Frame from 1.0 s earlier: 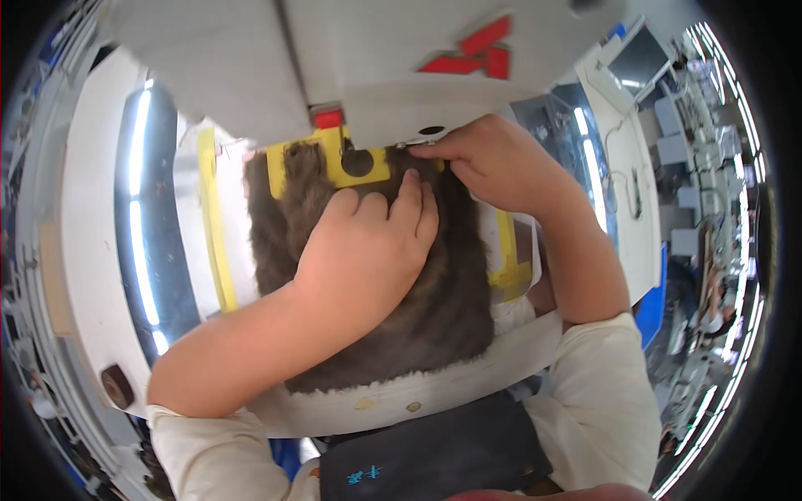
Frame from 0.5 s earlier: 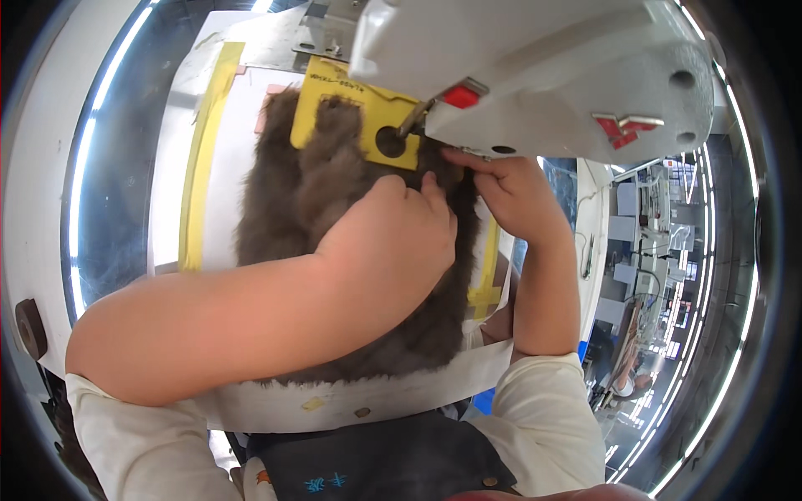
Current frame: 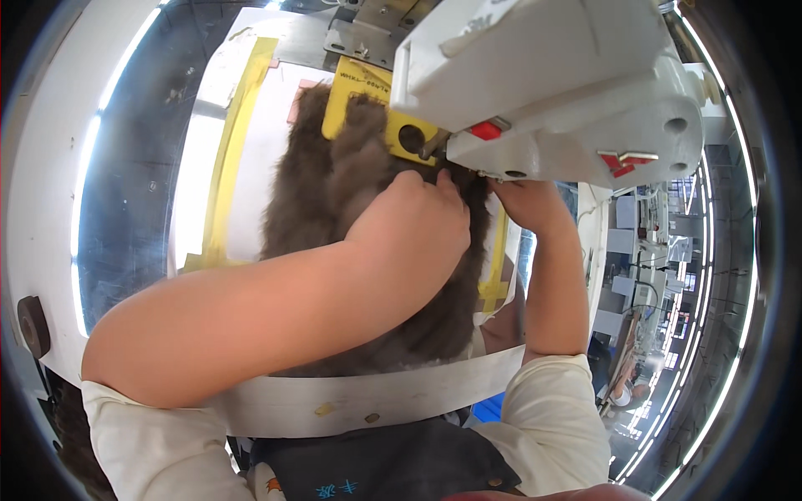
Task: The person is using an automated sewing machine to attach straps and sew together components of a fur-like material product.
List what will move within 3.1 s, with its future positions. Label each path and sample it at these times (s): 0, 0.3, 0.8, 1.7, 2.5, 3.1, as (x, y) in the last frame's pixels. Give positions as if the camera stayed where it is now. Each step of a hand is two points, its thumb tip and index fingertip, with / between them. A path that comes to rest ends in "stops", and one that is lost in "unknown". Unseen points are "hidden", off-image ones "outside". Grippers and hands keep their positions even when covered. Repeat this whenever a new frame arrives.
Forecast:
brown fur panel: (370, 238) (358, 235) (360, 259) (393, 264) (408, 278) (360, 279)
left hand: (425, 233)/(444, 192) (408, 229)/(429, 188) (387, 215)/(418, 177) (386, 214)/(413, 192) (374, 247)/(410, 213) (335, 230)/(392, 194)
right hand: (488, 173)/(480, 161) (477, 168)/(472, 155) (473, 195)/(457, 170) (457, 217)/(432, 199) (459, 234)/(440, 224) (405, 214)/(401, 207)

